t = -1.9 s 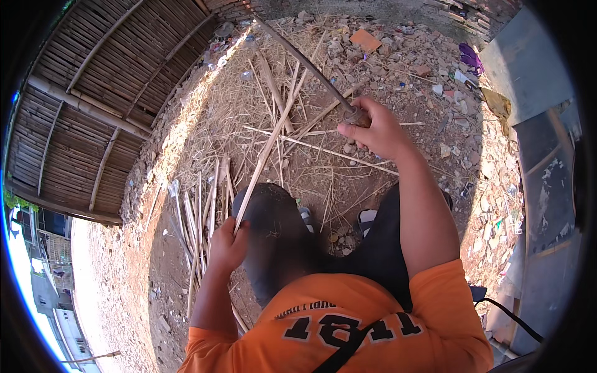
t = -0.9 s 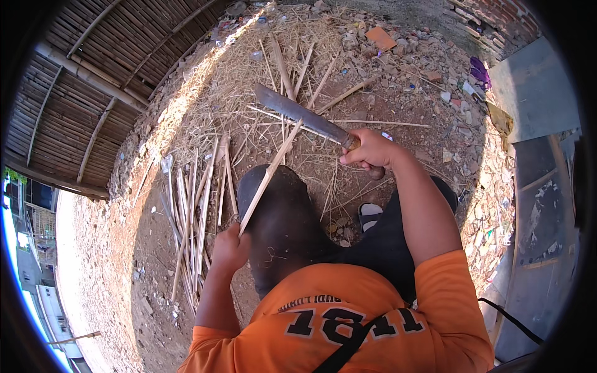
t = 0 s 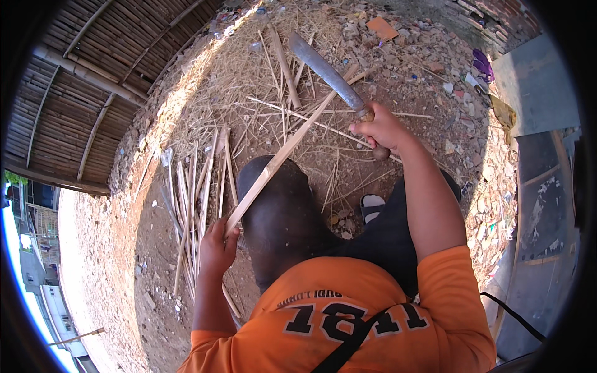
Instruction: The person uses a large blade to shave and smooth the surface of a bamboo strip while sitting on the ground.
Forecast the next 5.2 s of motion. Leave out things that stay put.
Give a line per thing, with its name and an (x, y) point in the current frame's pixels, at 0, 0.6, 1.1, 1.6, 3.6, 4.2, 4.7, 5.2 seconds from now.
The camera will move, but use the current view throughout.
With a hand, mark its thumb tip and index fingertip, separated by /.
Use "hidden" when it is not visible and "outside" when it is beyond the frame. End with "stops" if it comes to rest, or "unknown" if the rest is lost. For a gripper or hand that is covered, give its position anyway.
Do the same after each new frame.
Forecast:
machete with wooden handle: (340, 87) (339, 87) (314, 108) (356, 67) (313, 110) (316, 100) (343, 73) (284, 149)
long bamboo strip: (289, 146) (283, 146) (281, 143) (281, 146) (277, 146) (277, 141) (275, 144) (281, 142)
left hand: (237, 227)/(227, 221) (243, 234)/(227, 242) (238, 234)/(232, 239) (237, 236)/(232, 241) (239, 235)/(234, 240) (241, 230)/(238, 232) stops
right hand: (352, 128)/(357, 120) (355, 127)/(363, 111) (344, 143)/(347, 126) (361, 111)/(368, 102) (343, 145)/(347, 126) (341, 141)/(345, 120) (354, 117)/(363, 106) (329, 155)/(334, 141)

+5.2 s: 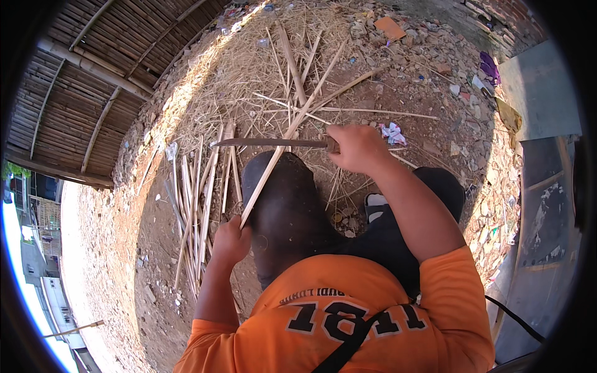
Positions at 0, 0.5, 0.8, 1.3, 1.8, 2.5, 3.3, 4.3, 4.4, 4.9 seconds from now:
machete with wooden handle: (291, 143) (290, 145) (284, 158) (325, 93) (313, 99) (302, 124) (289, 159) (290, 134) (301, 117) (290, 138)
right hand: (336, 151)/(341, 136) (331, 157)/(332, 146) (325, 161)/(325, 149) (352, 126)/(356, 117) (343, 132)/(347, 121) (342, 142)/(338, 127) (329, 158)/(330, 149) (334, 146)/(336, 134) (337, 142)/(338, 130) (340, 144)/(335, 128)

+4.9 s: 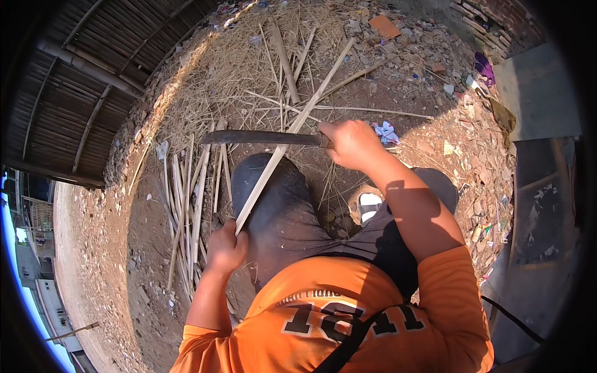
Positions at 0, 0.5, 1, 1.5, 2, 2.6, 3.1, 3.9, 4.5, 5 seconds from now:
machete with wooden handle: (285, 139) (299, 105) (331, 72) (329, 91) (322, 104) (319, 97) (323, 101) (353, 67) (316, 103) (318, 107)
right hand: (336, 146)/(331, 129) (340, 143)/(337, 130) (351, 115)/(357, 101) (347, 125)/(351, 118) (345, 138)/(349, 129) (338, 140)/(341, 130) (350, 129)/(355, 121) (353, 119)/(359, 113) (346, 142)/(347, 132) (343, 148)/(344, 137)

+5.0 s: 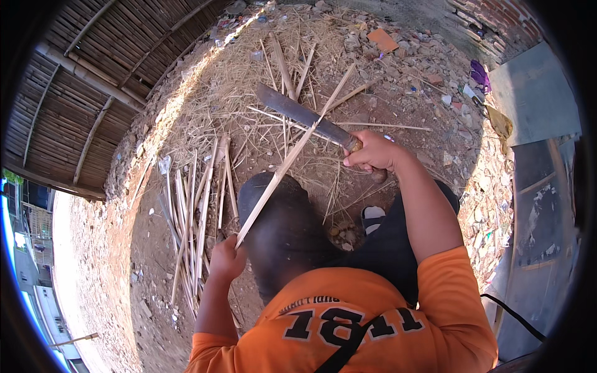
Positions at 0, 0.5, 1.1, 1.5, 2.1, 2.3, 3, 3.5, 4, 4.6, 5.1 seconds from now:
machete with wooden handle: (320, 125) (321, 120) (322, 120) (323, 124) (378, 80) (367, 74) (367, 62) (426, 63) (435, 72) (353, 83) (270, 193)
long bamboo strip: (293, 156) (293, 153) (290, 153) (290, 156) (253, 97) (257, 25) (270, 13) (276, 82) (289, 127) (293, 136) (270, 145)
left hand: (241, 246)/(236, 249) (243, 243)/(239, 246) (241, 243)/(237, 246) (240, 242)/(233, 245) (233, 216)/(240, 225) (263, 150)/(273, 154) (346, 93)/(340, 88) (168, 112)/(129, 93) (159, 152)/(148, 130) (242, 212)/(246, 225) (245, 226)/(255, 240)
right hand: (345, 163)/(346, 153) (345, 163)/(342, 155) (339, 164)/(343, 155) (344, 165)/(346, 158) (354, 112)/(364, 115) (349, 119)/(358, 118) (355, 117)/(363, 107) (413, 122)/(421, 111) (426, 128)/(432, 115) (372, 132)/(381, 116) (307, 192)/(307, 180)

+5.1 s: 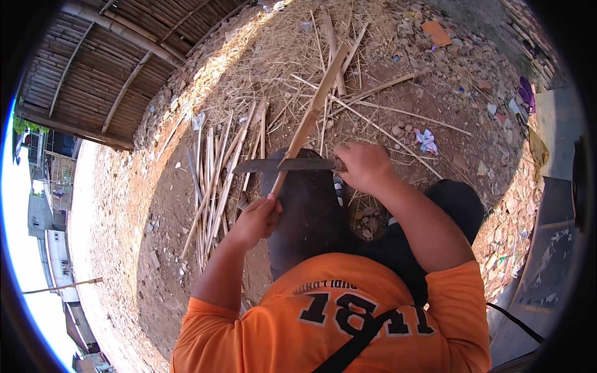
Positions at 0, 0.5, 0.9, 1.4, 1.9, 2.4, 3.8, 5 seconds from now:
machete with wooden handle: (303, 164) (304, 165) (303, 157) (303, 144) (304, 142) (308, 148) (309, 147) (324, 128)
long bamboo strip: (311, 116) (315, 115) (322, 103) (321, 86) (344, 91) (334, 90) (339, 92) (329, 90)
left hand: (271, 194)/(278, 210) (279, 198)/(281, 213) (277, 196)/(284, 210) (291, 177)/(298, 192) (303, 176)/(302, 189) (300, 174)/(300, 187) (305, 172)/(308, 184) (295, 169)/(299, 180)
right hand: (341, 171)/(343, 158) (348, 166)/(344, 159) (345, 158)/(346, 149) (347, 153)/(349, 141) (343, 142)/(343, 139) (349, 148)/(349, 139) (353, 148)/(353, 141) (362, 157)/(362, 146)

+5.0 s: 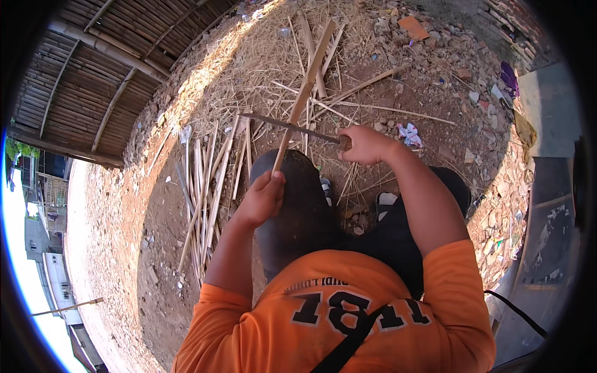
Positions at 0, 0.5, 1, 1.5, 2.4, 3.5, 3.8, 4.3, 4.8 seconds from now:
machete with wooden handle: (303, 131) (300, 131) (296, 132) (295, 142) (297, 130) (292, 119) (285, 143) (286, 135) (296, 131)
long bamboo strip: (304, 93) (312, 93) (306, 92) (312, 93) (323, 100) (328, 97) (323, 100) (329, 102) (326, 104)
right hand: (342, 156)/(342, 145) (342, 140)/(340, 131) (333, 151)/(330, 138) (336, 152)/(334, 142) (334, 146)/(332, 137) (330, 154)/(329, 145) (329, 158)/(326, 147) (329, 155)/(324, 141) (336, 148)/(332, 136)

